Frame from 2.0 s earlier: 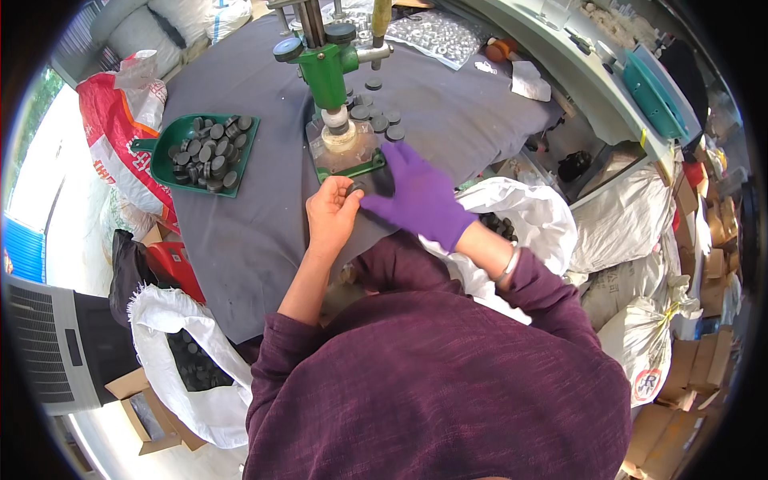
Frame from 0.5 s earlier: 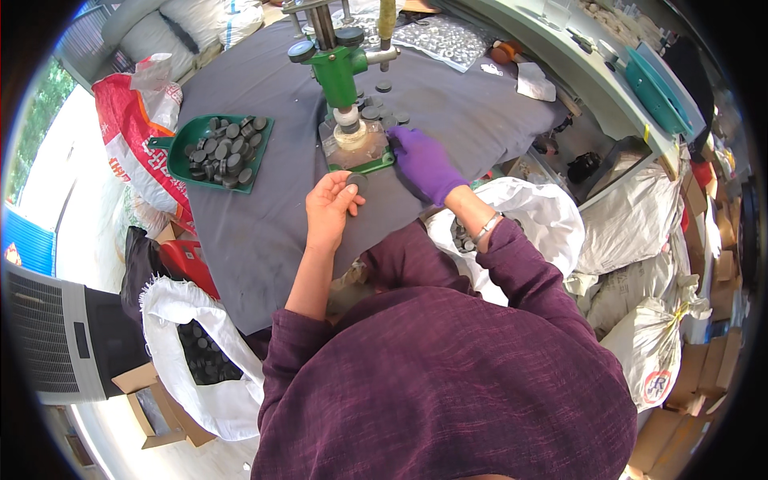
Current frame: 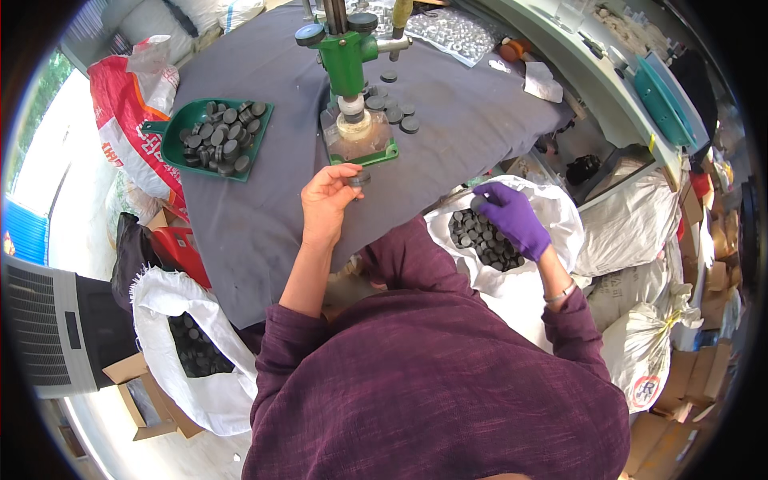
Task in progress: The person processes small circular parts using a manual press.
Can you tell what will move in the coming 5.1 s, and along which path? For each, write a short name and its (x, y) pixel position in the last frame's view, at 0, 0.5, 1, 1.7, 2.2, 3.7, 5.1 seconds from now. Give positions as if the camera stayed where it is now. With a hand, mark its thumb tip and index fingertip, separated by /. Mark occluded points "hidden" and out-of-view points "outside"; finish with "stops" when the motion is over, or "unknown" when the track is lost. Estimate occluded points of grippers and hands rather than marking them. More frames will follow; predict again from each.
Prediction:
press lever with red knob: (402, 12) (402, 12) (402, 12) outside (417, 37) outside outside
dark grey disc: (359, 179) (331, 176) (311, 180) (344, 123) (351, 125) hidden hidden
left hand: (357, 185)/(353, 172) (330, 178)/(326, 170) (315, 193)/(307, 170) (351, 132)/(328, 106) (360, 128)/(326, 99) (348, 138)/(343, 116) (347, 117)/(330, 102)
right hand: (480, 201)/(476, 187) (470, 189)/(471, 176) outside outside outside (365, 110)/(366, 93) (382, 78)/(381, 74)

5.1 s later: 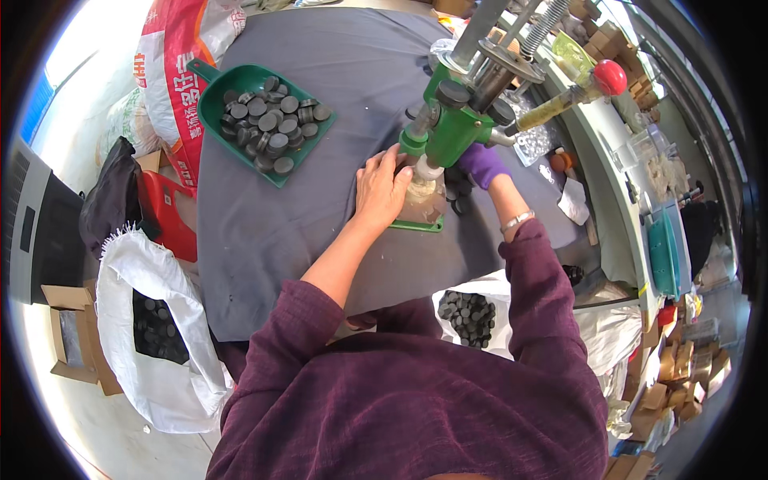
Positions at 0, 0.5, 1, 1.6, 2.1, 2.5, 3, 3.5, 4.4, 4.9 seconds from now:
pile of dark grey discs: (458, 190) (458, 190) (458, 190) (471, 212) (467, 215) (494, 218) (508, 218) (496, 227) hidden hidden
left hand: (409, 171)/(397, 145) (406, 175)/(398, 150) (395, 170)/(393, 148) (382, 161)/(378, 144) (377, 183)/(375, 164) (459, 222)/(453, 183) (469, 242)/(471, 202) (471, 240)/(467, 198) (499, 323)/(520, 297) (471, 266)/(480, 247)
right hand: (449, 142)/(449, 137) (464, 157)/(464, 153) (448, 160)/(444, 148) (448, 179)/(442, 167) (439, 176)/(432, 169) (474, 185)/(468, 170) (485, 196)/(480, 179) (474, 194)/(470, 178) (531, 288)/(517, 284) (514, 271)/(517, 260)

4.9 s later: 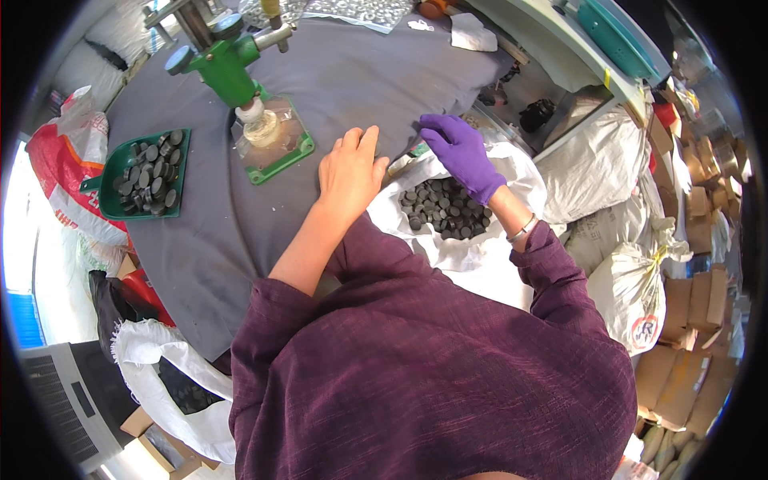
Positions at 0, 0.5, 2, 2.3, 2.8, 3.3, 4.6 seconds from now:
white woven sack of discs: (456, 216) (470, 209) (459, 202) (458, 200) (471, 192) (468, 194) (460, 188)
left hand: (376, 159)/(371, 135) (425, 209)/(425, 188) (388, 201)/(384, 167) (384, 206)/(393, 183) (407, 176)/(419, 161) (435, 214)/(425, 205) (176, 207)/(177, 209)
right hand: (429, 134)/(429, 121) (448, 248)/(446, 234) (439, 267)/(437, 226) (463, 222)/(456, 209) (441, 247)/(428, 228) (466, 131)/(466, 123) (327, 115)/(325, 111)

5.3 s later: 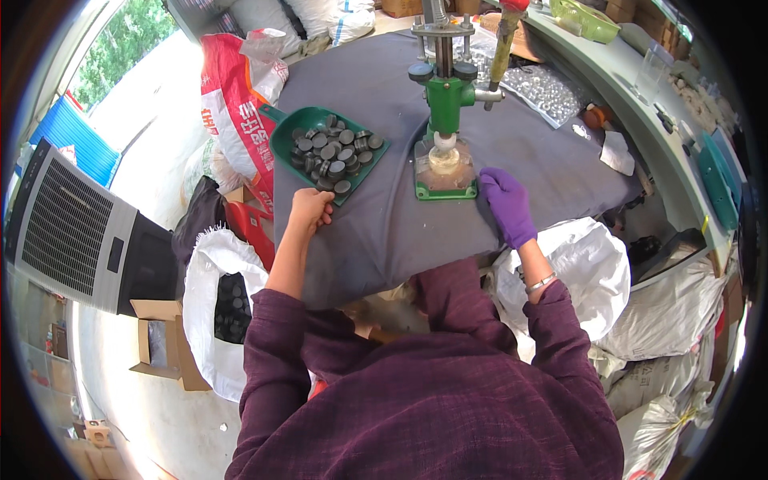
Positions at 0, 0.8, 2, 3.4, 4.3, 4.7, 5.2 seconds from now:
handful of dark grey discs: hidden hidden (324, 166) (392, 215) (319, 139) (320, 154) (515, 266)
left hand: (330, 194)/(326, 205) (355, 199)/(348, 187) (329, 170)/(323, 163) (401, 217)/(395, 211) (318, 149)/(320, 132) (326, 154)/(326, 136) (525, 265)/(528, 253)
right hand: (486, 178)/(485, 172) (484, 180)/(484, 173) (479, 180)/(480, 173) (482, 182)/(483, 175) (479, 183)/(480, 176) (479, 184)/(480, 178) (550, 143)/(537, 136)

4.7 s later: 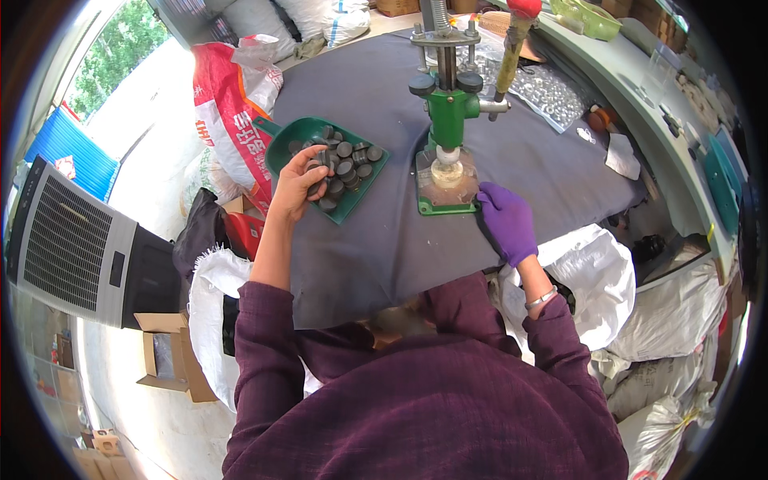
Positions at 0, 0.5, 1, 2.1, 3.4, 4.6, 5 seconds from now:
press lever with red knob: (511, 58) (511, 58) (511, 58) (512, 56) (507, 55) (502, 78) (510, 64)
handful of dark grey discs: (319, 168) (521, 280) hidden hidden hidden hidden hidden
handful of dark grey discs: hidden hidden hidden (283, 203) (308, 173) (431, 218) hidden
left hand: (326, 169)/(325, 149) (531, 280)/(534, 266) (448, 245)/(455, 232) (284, 187)/(287, 184) (308, 173)/(305, 164) (439, 224)/(439, 204) (581, 275)/(566, 246)
right hand: (484, 196)/(485, 189) (557, 153)/(543, 145) (579, 127)/(565, 110) outside outside outside outside

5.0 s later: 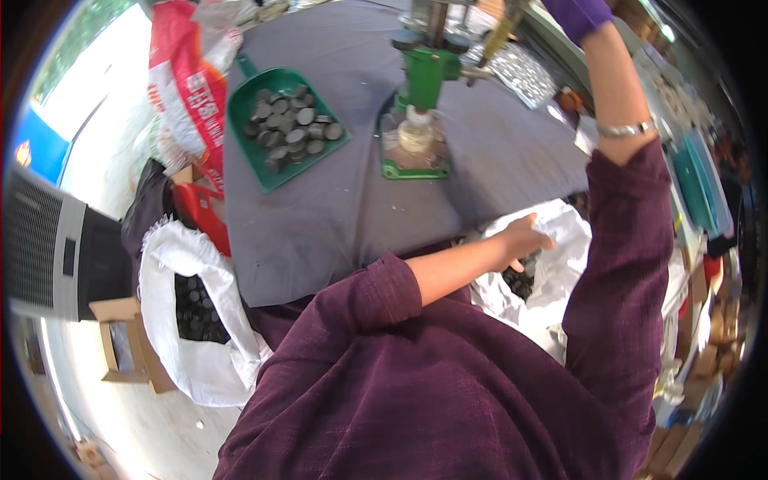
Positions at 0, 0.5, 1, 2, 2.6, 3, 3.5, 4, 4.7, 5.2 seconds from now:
press lever with red knob: (502, 30) (500, 24) (501, 24) (502, 24) (502, 21) (501, 22) (502, 24) (469, 29) (501, 25) (459, 29)
handful of dark grey discs: hidden hidden hidden (264, 135) (257, 122) (257, 131) (294, 139) (299, 140) (306, 140) (378, 185)
left hand: (550, 246)/(531, 217) (288, 153)/(289, 148) (276, 140)/(266, 133) (269, 138)/(265, 128) (265, 123)/(262, 115) (263, 125)/(258, 119) (305, 140)/(294, 137) (303, 146)/(293, 135) (316, 149)/(303, 134) (381, 198)/(380, 179)

